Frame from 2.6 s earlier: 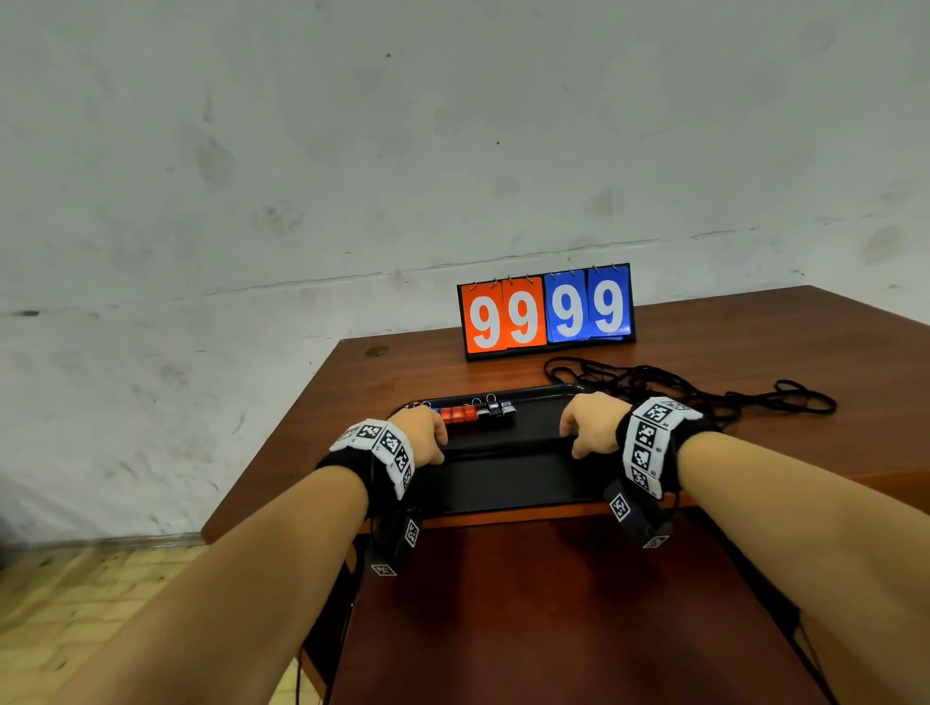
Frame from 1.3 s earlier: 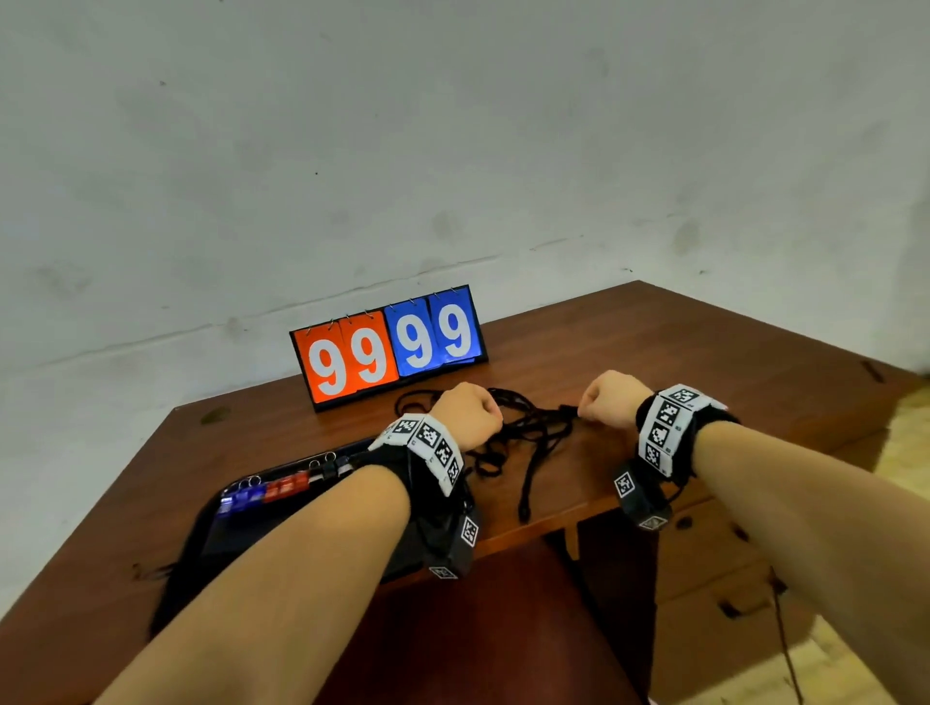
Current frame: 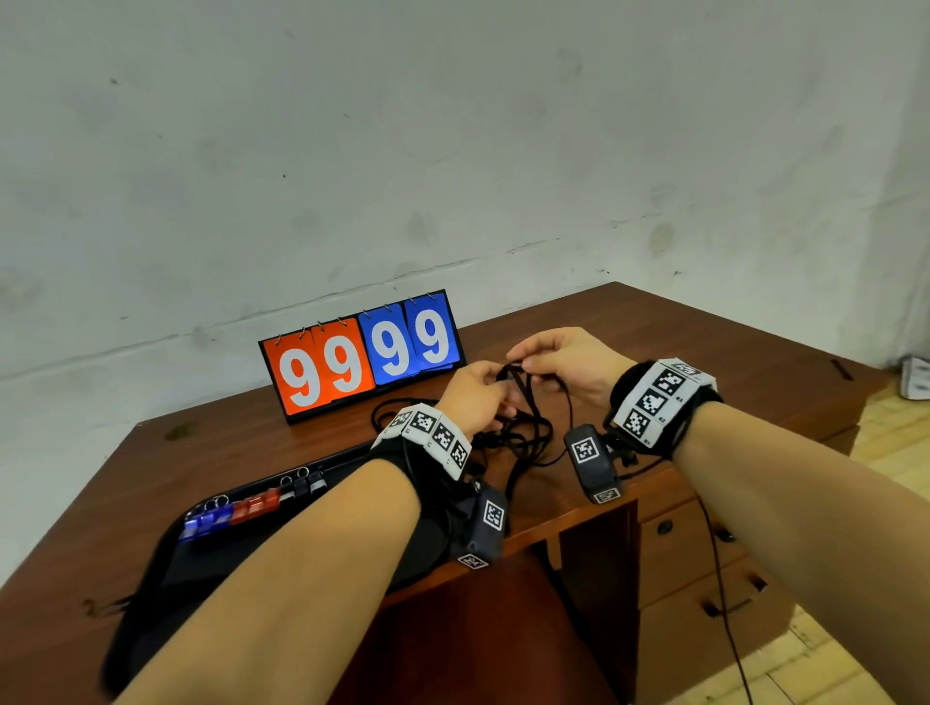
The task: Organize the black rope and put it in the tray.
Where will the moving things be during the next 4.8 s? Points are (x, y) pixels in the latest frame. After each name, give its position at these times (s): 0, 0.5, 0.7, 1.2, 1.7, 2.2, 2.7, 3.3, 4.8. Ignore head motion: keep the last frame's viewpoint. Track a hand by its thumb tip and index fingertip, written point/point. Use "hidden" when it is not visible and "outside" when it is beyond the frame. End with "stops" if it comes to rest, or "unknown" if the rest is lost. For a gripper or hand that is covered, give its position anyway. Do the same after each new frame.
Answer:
black rope lanyard: (541, 400) (545, 414) (542, 414) (551, 398) (558, 352) (539, 429) (507, 404) (426, 381) (314, 480)
left hand: (509, 379)/(513, 373) (460, 370)/(467, 375) (477, 352)/(481, 355) (502, 352)/(505, 355) (490, 385)/(492, 395) (475, 370)/(490, 381) (467, 379)/(469, 372) (318, 397)/(320, 393) (113, 555)/(119, 552)
right hand: (525, 366)/(510, 360) (588, 356)/(577, 349) (572, 389)/(554, 363) (522, 354)/(512, 365) (557, 342)/(535, 348) (518, 413)/(501, 368) (466, 377)/(454, 385) (414, 389)/(420, 404) (413, 468)/(406, 471)

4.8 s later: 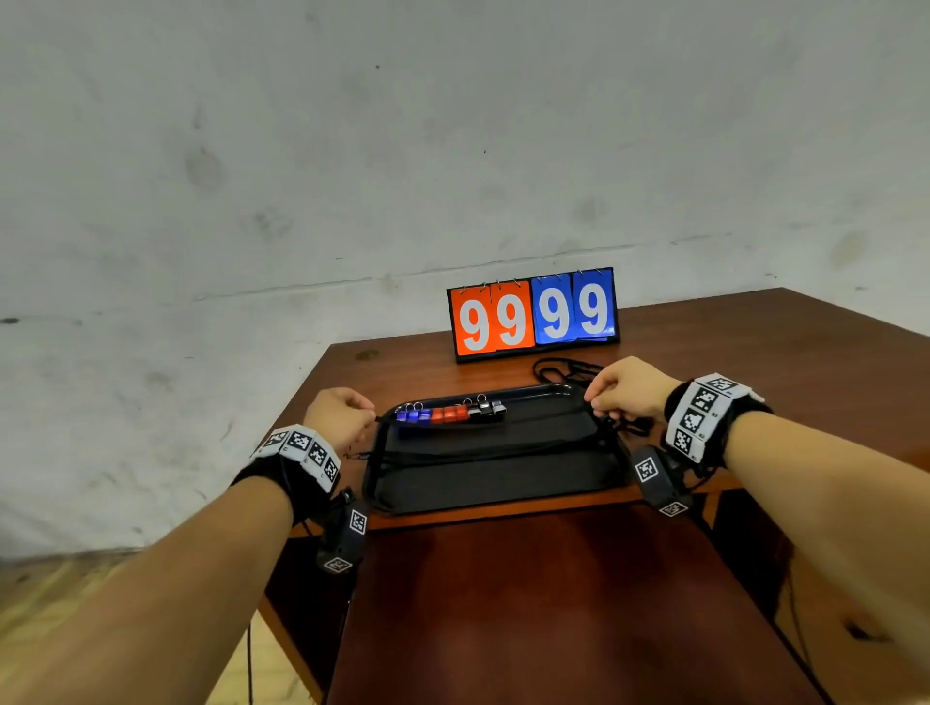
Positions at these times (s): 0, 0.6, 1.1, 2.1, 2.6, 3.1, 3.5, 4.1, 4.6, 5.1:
black rope lanyard: (487, 408) (489, 447) (490, 451) (491, 453) (523, 450) (523, 450) hidden hidden hidden hidden
black rope lanyard: hidden hidden hidden hidden hidden (666, 399) (657, 395) (676, 373) (673, 369) (685, 368)
left hand: (367, 418)/(373, 417) (371, 448)/(378, 448) (392, 445)/(391, 439) (421, 466)/(422, 456) (469, 424)/(469, 424) (583, 388)/(586, 395) (602, 387)/(605, 394) (609, 379)/(617, 380) (645, 371)/(648, 354) (661, 380)/(659, 383)
right hand: (599, 404)/(592, 406) (597, 432)/(594, 432) (577, 428)/(574, 415) (560, 447)/(551, 435) (568, 416)/(566, 413) (676, 387)/(664, 377) (666, 405)/(649, 396) (674, 350)/(669, 353) (681, 327)/(663, 321) (699, 319)/(686, 311)

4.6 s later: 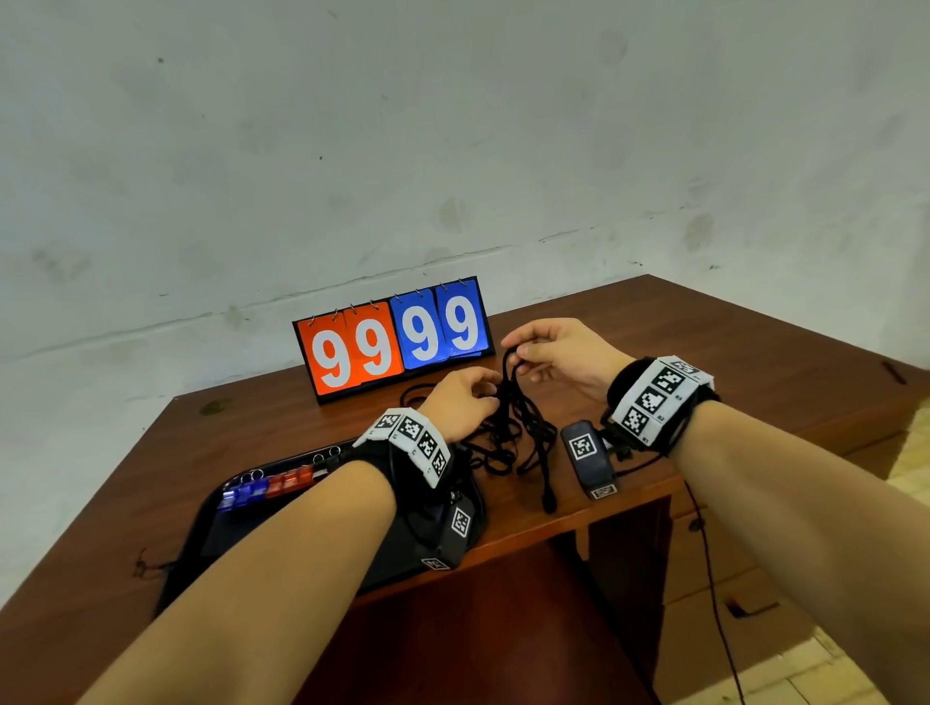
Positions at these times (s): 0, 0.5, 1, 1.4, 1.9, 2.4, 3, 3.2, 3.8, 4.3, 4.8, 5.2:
black rope lanyard: (520, 400) (531, 397) (533, 415) (539, 379) (558, 341) (566, 377) (534, 381) (563, 374) (603, 385) (581, 404) (502, 335) (414, 355)
left hand: (496, 402)/(501, 380) (514, 409)/(513, 412) (492, 374)/(507, 390) (476, 329)/(494, 346) (407, 347)/(420, 343) (383, 329)/(403, 332) (498, 358)/(501, 345) (492, 374)/(498, 366) (483, 380)/(489, 382) (517, 330)/(518, 329) (376, 339)/(380, 343) (272, 375)/(279, 374)
right hand: (523, 351)/(504, 347) (541, 340)/(526, 333) (562, 368)/(551, 347) (531, 372)/(522, 378) (570, 346)/(559, 358) (595, 390)/(598, 387) (511, 338)/(499, 340) (540, 320)/(526, 331) (573, 307)/(556, 318) (521, 350)/(523, 372) (527, 328)/(517, 334) (500, 337)/(493, 344)

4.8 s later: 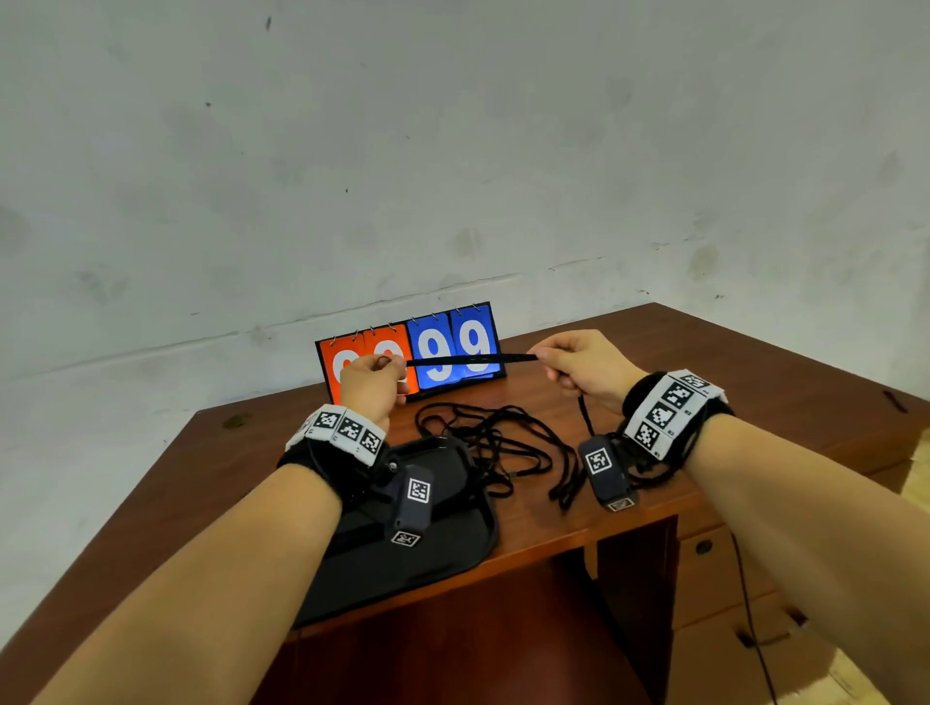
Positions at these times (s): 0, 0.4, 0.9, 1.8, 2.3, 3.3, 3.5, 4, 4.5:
black rope lanyard: (516, 358) (434, 375) (340, 442) (339, 524) (295, 557) (330, 526) (332, 537) (338, 544) (344, 548)
left hand: (398, 359)/(402, 363) (300, 390)/(306, 389) (173, 466)/(172, 466) (136, 537)/(141, 544) (231, 442)/(237, 436) (184, 546)/(183, 548) (188, 560)/(184, 566) (191, 574)/(191, 574) (222, 537)/(216, 524)
right hand: (539, 351)/(530, 356) (514, 359)/(508, 365) (475, 419)/(472, 427) (493, 454)/(488, 462) (360, 477)/(351, 442) (456, 473)/(457, 483) (462, 486)/(462, 492) (469, 494)/(470, 494) (494, 457)/(485, 462)

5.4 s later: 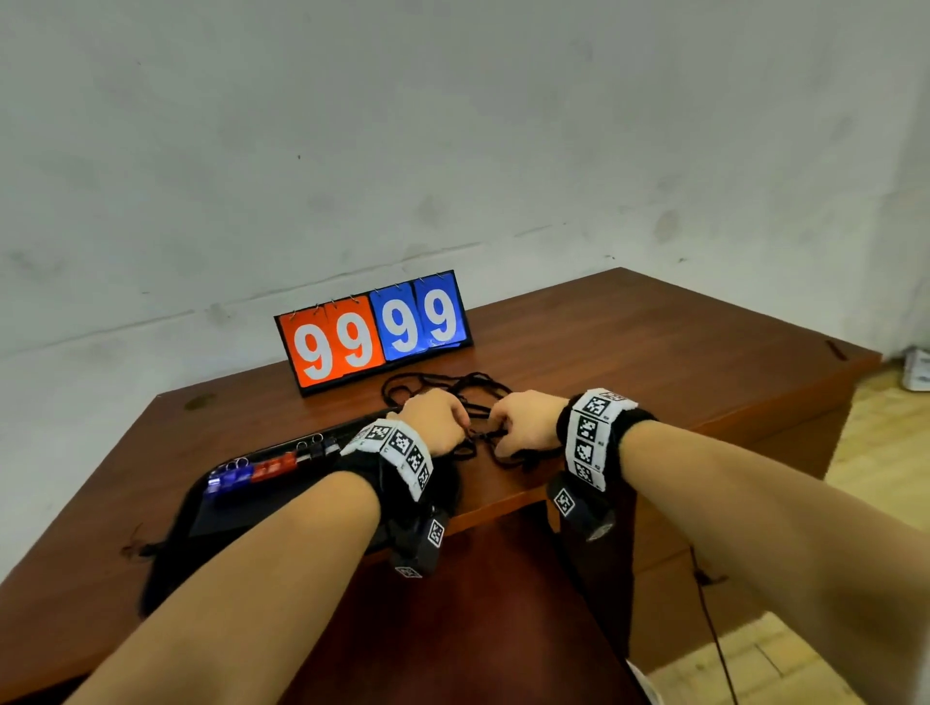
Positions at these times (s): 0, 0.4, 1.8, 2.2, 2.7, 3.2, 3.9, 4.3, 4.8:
black rope lanyard: (487, 429) (490, 426) (558, 385) (554, 375) (483, 384) (428, 381) (327, 435) (338, 453) (338, 483)
left hand: (460, 430)/(471, 427) (477, 431)/(481, 440) (504, 323)/(502, 324) (435, 332)/(443, 333) (410, 345)/(418, 329) (332, 374)/(348, 385) (190, 480)/(198, 479) (171, 509)/(177, 517) (166, 533)/(167, 533)
right hand: (498, 455)/(496, 434) (508, 430)/(507, 429) (514, 336)/(497, 341) (497, 348)/(491, 350) (438, 341)/(446, 354) (365, 357)/(372, 371) (386, 411)/(387, 419) (425, 435)/(417, 437) (437, 447)/(432, 454)

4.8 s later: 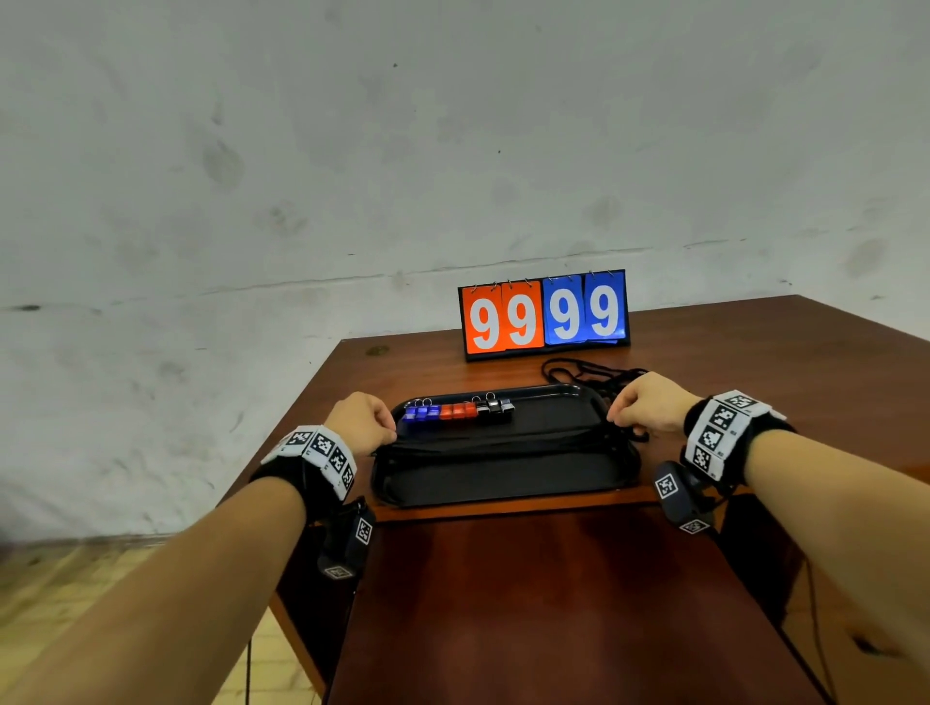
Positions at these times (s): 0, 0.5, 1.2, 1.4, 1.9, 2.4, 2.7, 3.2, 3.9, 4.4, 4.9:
black rope lanyard: (506, 438) (502, 446) (500, 447) (500, 449) (502, 447) (521, 449) (521, 449) hidden hidden hidden hidden
black rope lanyard: hidden hidden hidden hidden hidden (623, 392) (623, 392) (623, 392) (686, 390) (698, 363) (730, 367)
left hand: (391, 436)/(393, 436) (385, 445)/(392, 443) (387, 450)/(389, 447) (384, 452)/(384, 449) (393, 451)/(389, 448) (446, 412)/(450, 415) (560, 390)/(562, 395) (628, 382)/(628, 388) (660, 372)/(665, 368) (690, 306)/(690, 285) (706, 290)/(708, 280)
right hand: (619, 421)/(615, 426) (612, 432)/(614, 430) (618, 435)/(617, 435) (617, 443)/(618, 441) (618, 442)/(621, 435) (650, 399)/(637, 404) (693, 390)/(681, 388) (677, 423)/(671, 425) (700, 368)/(687, 360) (726, 300)/(720, 286) (716, 297)/(711, 290)

